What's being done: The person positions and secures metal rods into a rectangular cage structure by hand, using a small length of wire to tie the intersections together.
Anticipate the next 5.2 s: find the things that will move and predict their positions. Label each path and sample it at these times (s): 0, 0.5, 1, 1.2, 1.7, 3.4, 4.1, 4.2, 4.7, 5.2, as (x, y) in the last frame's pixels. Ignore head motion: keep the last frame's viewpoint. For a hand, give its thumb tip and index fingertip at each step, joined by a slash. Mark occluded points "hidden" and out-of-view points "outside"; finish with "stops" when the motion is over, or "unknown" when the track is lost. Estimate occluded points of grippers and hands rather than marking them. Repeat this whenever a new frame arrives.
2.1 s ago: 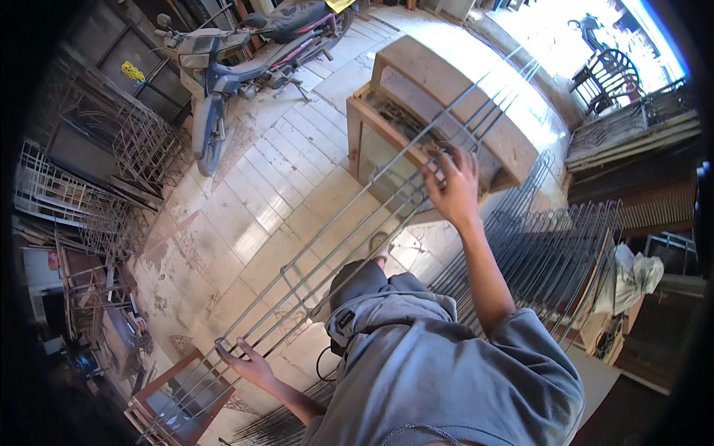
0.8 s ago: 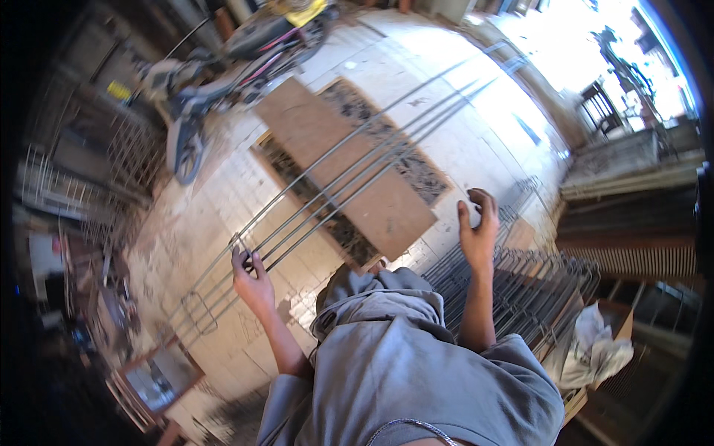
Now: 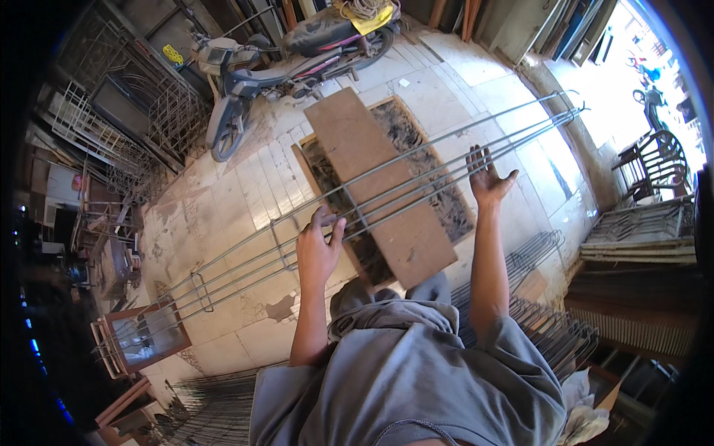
bundle of long steel rods: (335, 221) (383, 194) (392, 188) (414, 169) (393, 179) (413, 179) (430, 170) (431, 168) (449, 151) (439, 156)
rectangular steel stirrup: (561, 108) (561, 108) (561, 108) (561, 108) (561, 108) (561, 108) (561, 108) (561, 108) (549, 116) (544, 121)
rectangular steel stirrup: (355, 209) (342, 208) (341, 205) (356, 190) (464, 139) (460, 148) (438, 164) (438, 162) (437, 159) (454, 149)
left hand: (341, 220)/(325, 208) (341, 214)/(329, 208) (331, 208)/(322, 198) (340, 187)/(332, 178) (462, 142)/(450, 134) (453, 168)/(445, 162) (446, 184)/(439, 178) (447, 184)/(440, 179) (453, 185)/(448, 177) (468, 172)/(457, 164)
right hand: (517, 170)/(484, 149) (518, 134)/(486, 112) (527, 124)/(485, 106) (536, 112)/(492, 92) (519, 118)/(480, 100) (518, 134)/(513, 136) (573, 148)/(565, 146) (587, 132)/(584, 132) (567, 112)/(570, 112) (559, 117)/(560, 118)

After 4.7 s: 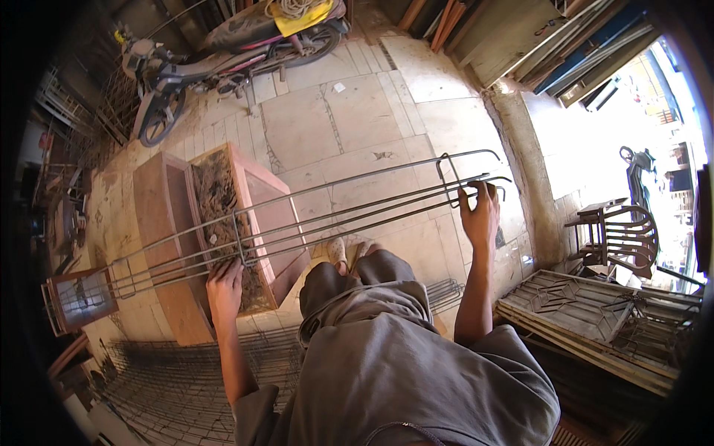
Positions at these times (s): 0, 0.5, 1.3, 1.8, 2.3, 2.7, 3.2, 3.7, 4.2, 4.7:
bundle of long steel rods: (206, 251) (197, 254) (200, 187) stops
rectangular steel stirrup: (451, 180) (435, 186) (414, 215) (352, 187) hidden hidden hidden hidden hidden hidden
rectangular steel stirrup: (226, 239) (241, 234) stops
left hand: (237, 269)/(235, 259) (231, 271)/(222, 260) (284, 338)/(278, 334) (226, 367)/(224, 361) (190, 374)/(192, 369) (156, 375)/(154, 372) (114, 355)/(113, 352) (80, 352)/(80, 353) (72, 358)/(74, 360) (91, 349)/(94, 350)
right hand: (463, 190)/(471, 189) (437, 198)/(441, 199) (405, 194)/(408, 180) (385, 161)/(384, 152) (210, 168)/(214, 144) (86, 262)/(81, 255) (66, 300)/(63, 295) (49, 282)/(49, 276) (33, 281)/(33, 277) (48, 270)/(51, 267)

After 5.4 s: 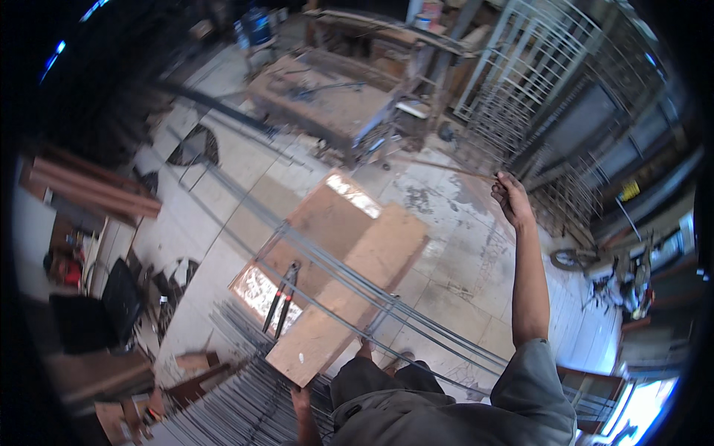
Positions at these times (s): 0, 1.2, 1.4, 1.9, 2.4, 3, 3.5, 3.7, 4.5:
bundle of long steel rods: (446, 351) (446, 351) (446, 351) (446, 351) (446, 351) (446, 351) (446, 351) (446, 351) (625, 413)
thin wooden stick: (446, 167) outside outside outside outside outside (607, 439) (613, 437) (624, 422)
left hand: (304, 379)/(308, 381) (498, 396)/(494, 391) (515, 415)/(511, 410) (544, 436)/(537, 432) outside outside (604, 440)/(605, 437) (612, 438)/(613, 434) (621, 420)/(623, 417)
right hand: (501, 175)/(497, 176) outside outside outside outside outside (606, 440)/(605, 439) (612, 438)/(611, 437) (627, 419)/(627, 417)

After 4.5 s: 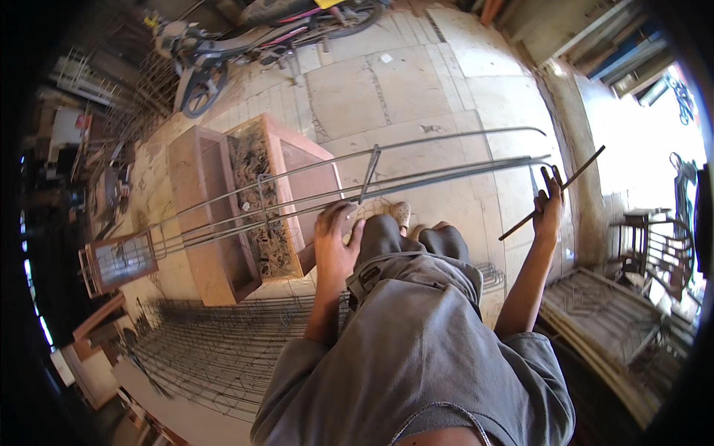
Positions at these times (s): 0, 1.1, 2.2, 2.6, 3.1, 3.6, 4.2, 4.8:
bundle of long steel rods: (240, 214) (248, 208) (218, 224) (260, 210) (308, 194) (301, 198) (286, 204) (264, 206)
thin wooden stick: (554, 194) (546, 184) (557, 186) (569, 187) (563, 178) (559, 181) (552, 181) (476, 199)
rectangular steel stirrup: (369, 173) (369, 173) (369, 173) (369, 173) (368, 182) (374, 180) (361, 185) (371, 176)
left hand: (363, 221)/(352, 206) (350, 204)/(348, 194) (359, 211)/(350, 201) (347, 209)/(341, 202) (361, 215)/(358, 196) (369, 213)/(365, 199) (366, 213)/(361, 197) (374, 211)/(370, 196)
right hand: (555, 181)/(553, 171) (552, 159)/(547, 142) (547, 191)/(548, 172) (553, 188)/(548, 175) (546, 171)/(543, 177) (547, 171)/(550, 164) (543, 171)/(552, 162) (485, 208)/(474, 188)

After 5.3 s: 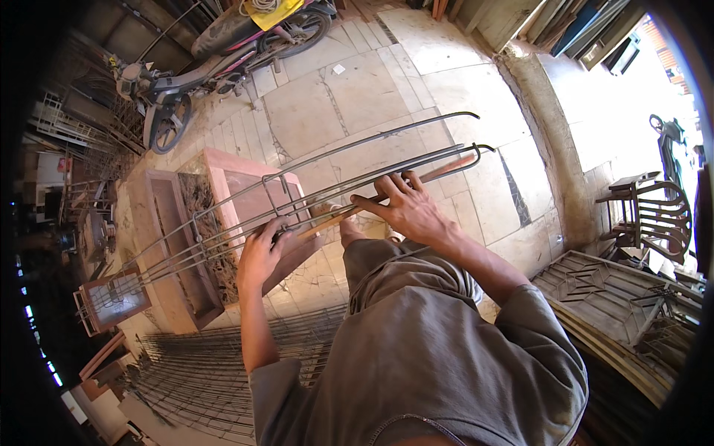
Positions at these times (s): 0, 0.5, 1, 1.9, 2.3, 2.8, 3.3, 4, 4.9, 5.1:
bundle of long steel rods: (206, 240) (204, 240) (204, 240) (205, 235) (198, 241) (192, 244) (192, 245) (200, 244) (191, 247) (183, 251)
left hand: (289, 234)/(283, 218) (289, 236)/(285, 220) (291, 234)/(288, 219) (294, 232)/(291, 217) (296, 232)/(292, 217) (295, 231)/(292, 218) (296, 232)/(290, 213) (294, 232)/(291, 218) (303, 227)/(297, 214) (303, 226)/(299, 211)
right hand: (379, 210)/(356, 198) (381, 208)/(357, 199) (382, 206)/(358, 198) (380, 206)/(358, 199) (379, 207)/(358, 198) (382, 203)/(358, 194) (387, 204)/(360, 194) (376, 210)/(358, 198) (400, 197)/(365, 190) (399, 196)/(365, 188)

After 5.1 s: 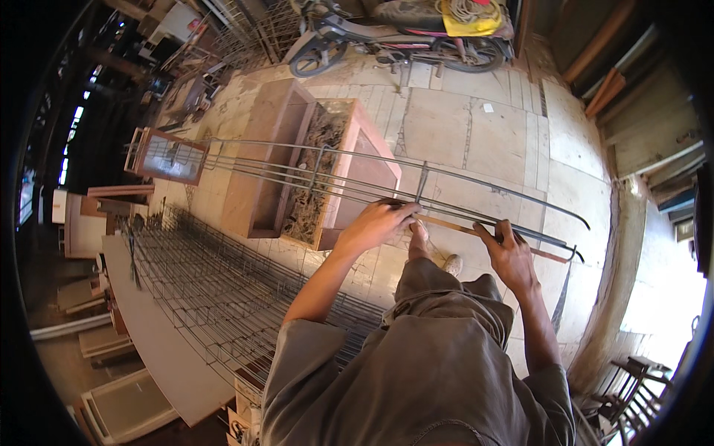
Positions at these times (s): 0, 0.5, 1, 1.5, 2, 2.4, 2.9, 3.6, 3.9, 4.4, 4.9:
bundle of long steel rods: (296, 167) (296, 169) (296, 171) (293, 170) (277, 167) (273, 162) (270, 164) (273, 164) (287, 169) stops
thin wooden stick: (491, 236) (492, 237) (492, 239) (493, 242) (470, 310) (373, 220) (340, 180) (317, 167) stops
rectangular steel stirrup: (421, 187) (424, 187) (422, 188) (422, 187) (422, 188) (432, 189) (439, 190) (438, 190) (434, 188) (426, 192) (422, 192)
left hand: (414, 221)/(418, 207) (415, 221)/(420, 206) (416, 222)/(420, 208) (416, 220)/(419, 205) (418, 220)/(424, 205) (421, 225)/(438, 203) (432, 227)/(450, 208) (434, 229)/(446, 212) (427, 228)/(443, 206) (424, 224)/(421, 208) (421, 222)/(416, 209)
right hand: (498, 250)/(479, 226) (498, 245)/(482, 225) (497, 245)/(480, 225) (503, 246)/(488, 226) (451, 312)/(442, 301) (382, 229)/(387, 221) (335, 170)/(343, 170) (320, 220)/(321, 211) (335, 251)/(335, 236) (434, 280)/(429, 275) (436, 269)/(420, 262)

